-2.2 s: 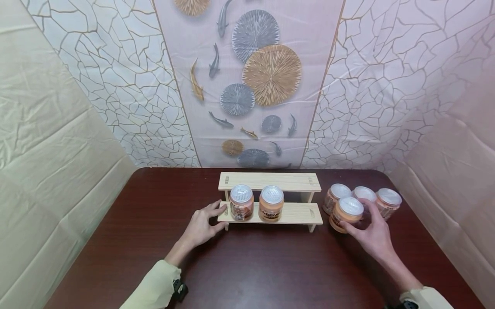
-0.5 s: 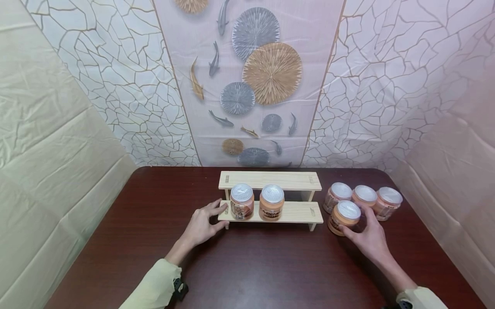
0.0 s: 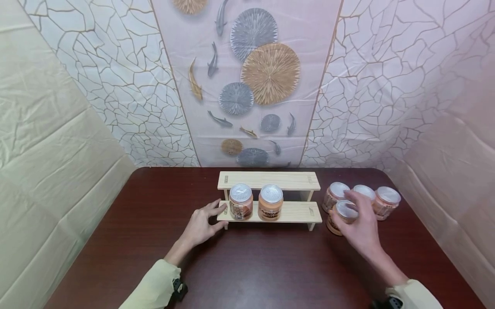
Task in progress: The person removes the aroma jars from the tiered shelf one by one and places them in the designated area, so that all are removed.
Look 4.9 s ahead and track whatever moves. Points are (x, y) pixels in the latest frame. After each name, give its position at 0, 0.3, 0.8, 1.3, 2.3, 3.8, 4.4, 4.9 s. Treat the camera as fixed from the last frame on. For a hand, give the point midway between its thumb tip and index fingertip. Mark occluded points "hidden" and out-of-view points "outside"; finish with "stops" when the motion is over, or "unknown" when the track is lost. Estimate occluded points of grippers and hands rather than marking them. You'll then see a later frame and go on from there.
orange aroma jar with white lid: (270, 203) (270, 203) (270, 203) (270, 203) (271, 202) (308, 192) (334, 192) (354, 191)
right hand: (341, 201) (314, 200) (287, 202) (279, 201) (276, 199) (313, 190) (341, 188) (362, 189)

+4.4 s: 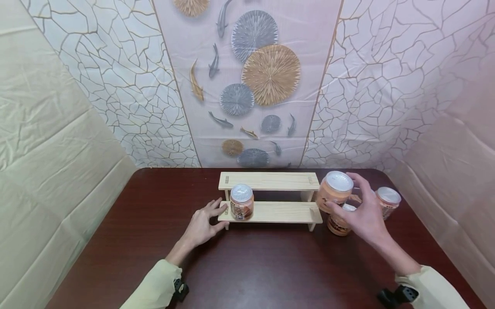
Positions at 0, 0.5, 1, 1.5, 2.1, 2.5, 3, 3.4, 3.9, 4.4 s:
orange aroma jar with white lid: (334, 192) (355, 191) (376, 195) (384, 200) (381, 205) (382, 208) (377, 214) (374, 217) (371, 219) (370, 221)
right hand: (342, 188) (362, 189) (382, 192) (391, 197) (389, 202) (388, 206) (383, 211) (380, 214) (377, 215) (375, 217)

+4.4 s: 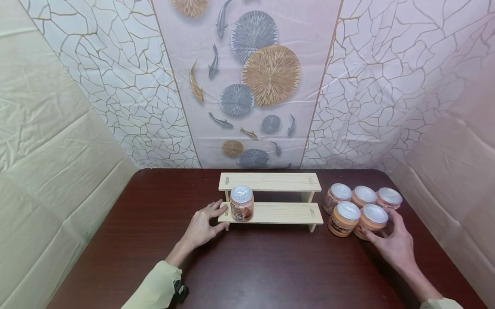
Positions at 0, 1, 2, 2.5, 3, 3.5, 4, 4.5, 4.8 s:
right hand: (376, 218) (379, 207) (286, 195) (265, 199) (252, 200) (246, 200) (246, 200) (247, 200) (251, 197)

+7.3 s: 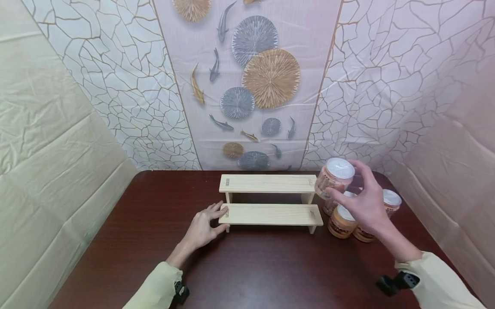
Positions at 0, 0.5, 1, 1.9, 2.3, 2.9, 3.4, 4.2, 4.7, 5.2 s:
pinkish aroma jar with white lid: (334, 179) (362, 177) (387, 183) (414, 200) (415, 208) (412, 216) (406, 220) (399, 225) (397, 227) hidden
right hand: (341, 176) (369, 174) (393, 178) (420, 195) (422, 204) (419, 213) (414, 219) (406, 223) (404, 224) unknown

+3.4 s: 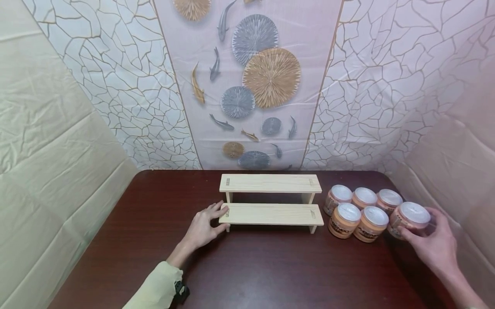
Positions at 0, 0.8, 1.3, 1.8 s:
pinkish aroma jar with white lid: (408, 221) (400, 225) (398, 227) hidden
right hand: (415, 219) (407, 223) (405, 224) unknown

